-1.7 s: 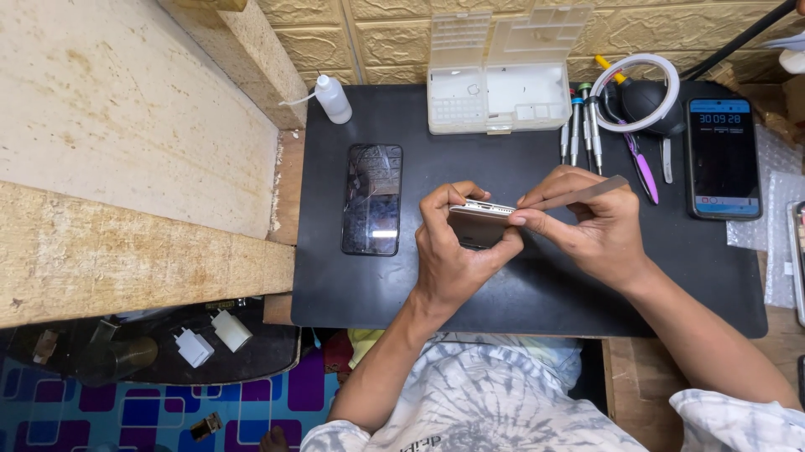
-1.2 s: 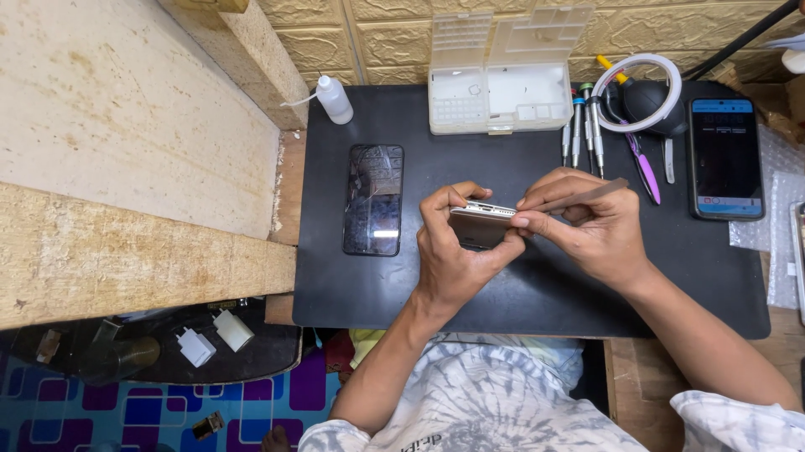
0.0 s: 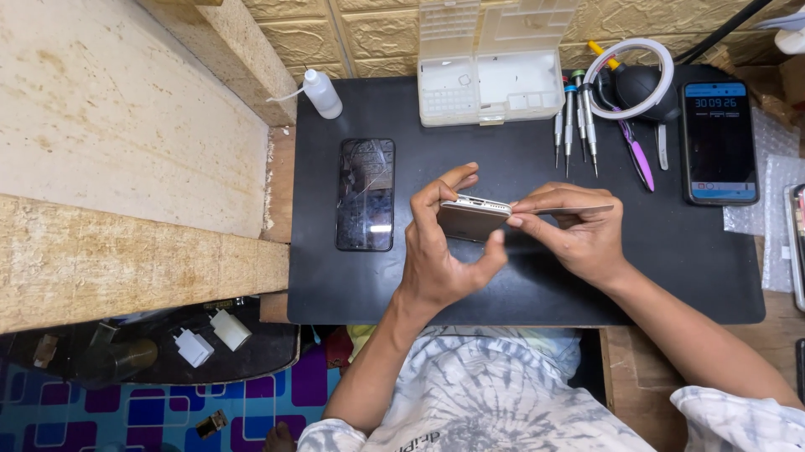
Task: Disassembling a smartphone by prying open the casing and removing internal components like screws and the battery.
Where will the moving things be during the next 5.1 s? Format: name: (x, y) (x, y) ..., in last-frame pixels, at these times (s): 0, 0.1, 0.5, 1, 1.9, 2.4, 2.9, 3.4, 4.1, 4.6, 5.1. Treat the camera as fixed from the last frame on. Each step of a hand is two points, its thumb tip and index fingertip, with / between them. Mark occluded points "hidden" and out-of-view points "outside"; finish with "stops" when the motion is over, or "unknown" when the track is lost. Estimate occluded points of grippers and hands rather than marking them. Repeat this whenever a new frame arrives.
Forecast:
white smartphone: (473, 218) (473, 220) (475, 222) (478, 223) (477, 228) (480, 227) (479, 229) (478, 226) (468, 234) (467, 249) (482, 291)
flat metal pry tool: (566, 210) (565, 215) (559, 227) (544, 236) (536, 236) (536, 238) (527, 217) (519, 199) (527, 175) stops
left hand: (500, 233)/(457, 200) (495, 232)/(457, 204) (506, 222)/(461, 203) (519, 219)/(462, 203) (513, 221)/(466, 214) (513, 217)/(474, 215) (507, 230)/(475, 224) (516, 225)/(465, 221) (506, 227)/(448, 213) (454, 193)/(472, 186) (486, 217)/(527, 229)
right hand: (512, 219)/(513, 208) (512, 222)/(515, 212) (508, 227)/(513, 221) (503, 221)/(499, 240) (494, 233)/(502, 250) (495, 237)/(505, 254) (494, 242)/(509, 258) (512, 234)/(509, 229) (531, 207)/(535, 167) (503, 256)/(488, 226) (492, 293)/(464, 259)

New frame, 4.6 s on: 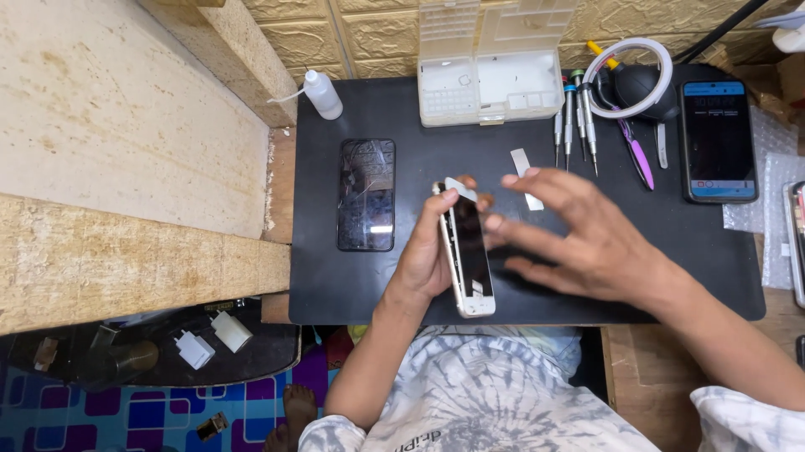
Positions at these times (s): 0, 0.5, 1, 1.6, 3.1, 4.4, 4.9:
white smartphone: (468, 249) (484, 290) (497, 243) (483, 231) (484, 226) (494, 217) (487, 220)
left hand: (455, 193)/(473, 186) (487, 216)/(528, 228) (476, 261)/(458, 197) (459, 265)/(451, 206) (456, 259)/(448, 202) (470, 251)/(471, 191) (453, 241)/(447, 178)
right hand: (504, 255)/(490, 225) (494, 291)/(466, 258) (502, 266)/(497, 212) (487, 254)/(483, 201) (520, 247)/(523, 202) (522, 239)/(524, 178) (522, 253)/(518, 176)

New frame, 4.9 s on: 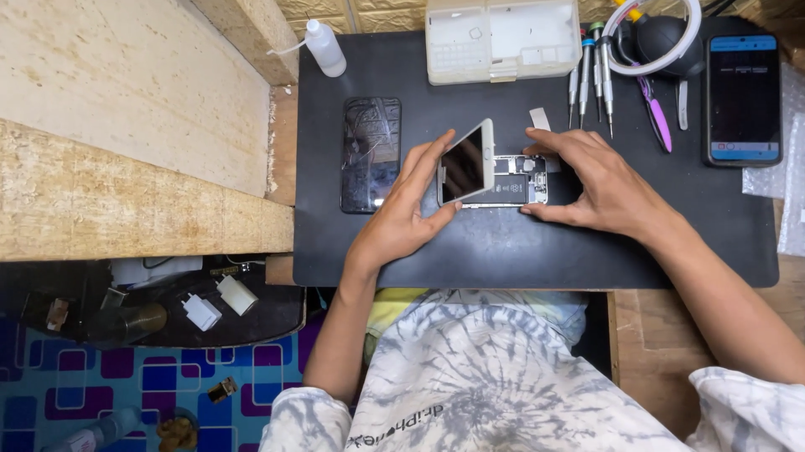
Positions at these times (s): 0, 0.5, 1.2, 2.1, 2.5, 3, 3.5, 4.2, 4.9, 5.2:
white smartphone: (493, 180) (492, 164) (486, 155) stops
flat metal pry tool: (541, 122) (541, 122) (541, 122) (542, 134) (553, 125) (549, 123) (551, 129) (561, 143) (557, 138) (638, 108)
left hand: (457, 201)/(452, 134) (445, 191)/(445, 119) (444, 183)/(446, 119) (444, 186)/(441, 120) (440, 189)/(439, 120) (440, 186)/(437, 119) (441, 189)/(438, 120) (444, 184)/(441, 119) (442, 190)/(439, 120) (444, 182)/(442, 116)
right hand: (528, 215)/(526, 133) (519, 189)/(530, 141) (552, 175)/(542, 107) (550, 175)/(540, 114) (556, 163)/(554, 107) (553, 160)/(545, 109) (556, 162)/(549, 101) (565, 166)/(563, 124) (556, 162)/(576, 150) (636, 123)/(644, 122)

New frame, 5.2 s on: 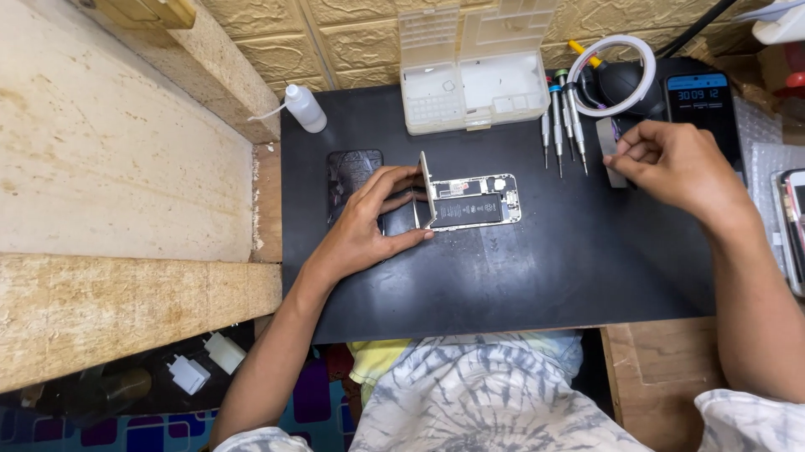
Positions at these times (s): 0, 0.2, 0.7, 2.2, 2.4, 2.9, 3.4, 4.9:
flat metal pry tool: (610, 152) (617, 168) hidden (607, 162) stops
red-capped precision screwdriver: (545, 128) (545, 128) (543, 131) (515, 161) (512, 161) (497, 171) (502, 165) (511, 151)
right hand: (609, 163)/(617, 161) (613, 151)/(638, 143) (542, 124)/(552, 127) (503, 173)/(536, 122) (499, 175)/(531, 124) (493, 182)/(511, 139) (497, 179)/(517, 132) (499, 164)/(539, 118)

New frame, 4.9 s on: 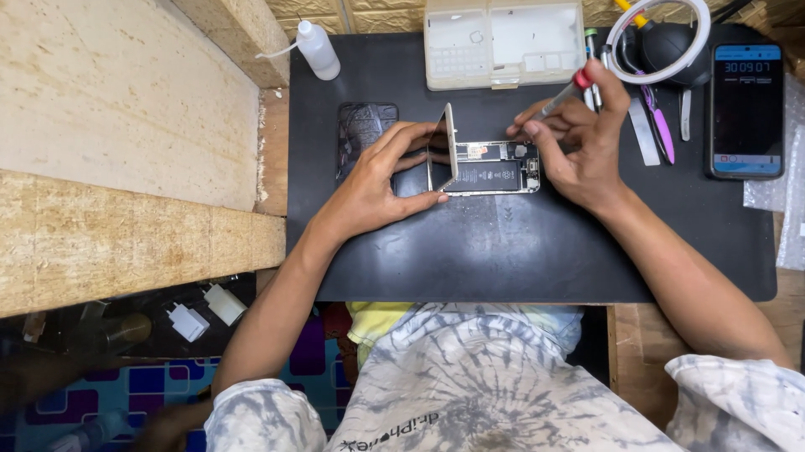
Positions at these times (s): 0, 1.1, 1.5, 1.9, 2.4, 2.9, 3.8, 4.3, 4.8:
red-capped precision screwdriver: (555, 102) (528, 110) (526, 109) (533, 107) (539, 102) (541, 102) (530, 105) (558, 102) (541, 123)
right hand: (529, 124)/(587, 69) (519, 128)/(552, 79) (516, 128)/(550, 77) (522, 127)/(558, 76) (527, 127)/(565, 73) (508, 132)/(564, 71) (526, 119)/(544, 89) (527, 123)/(589, 76) (517, 143)/(562, 95)

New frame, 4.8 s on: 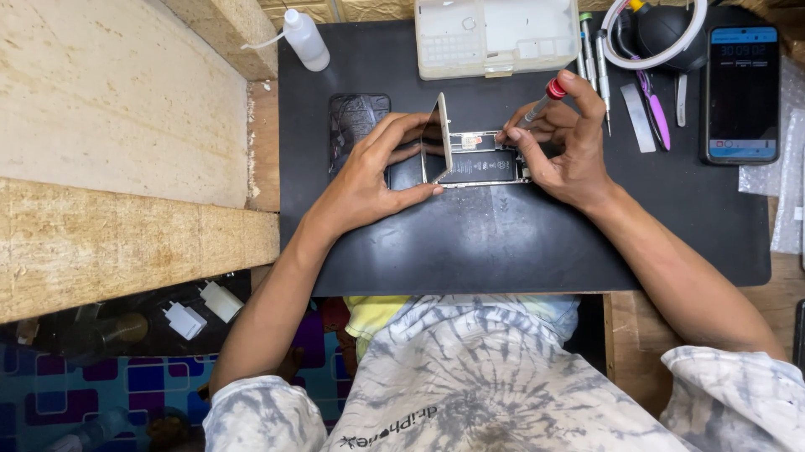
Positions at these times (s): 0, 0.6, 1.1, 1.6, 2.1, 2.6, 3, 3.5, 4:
red-capped precision screwdriver: (536, 110) (533, 113) (562, 76) (523, 103) (598, 45) (591, 69) (590, 62) stops
right hand: (512, 132)/(557, 82) (511, 134)/(556, 84) (539, 90)/(603, 42) (519, 113)/(539, 86) (575, 67)/(643, 0) (599, 87)/(603, 70) (582, 90)/(599, 71) (519, 141)/(517, 130) (503, 147)/(504, 135)

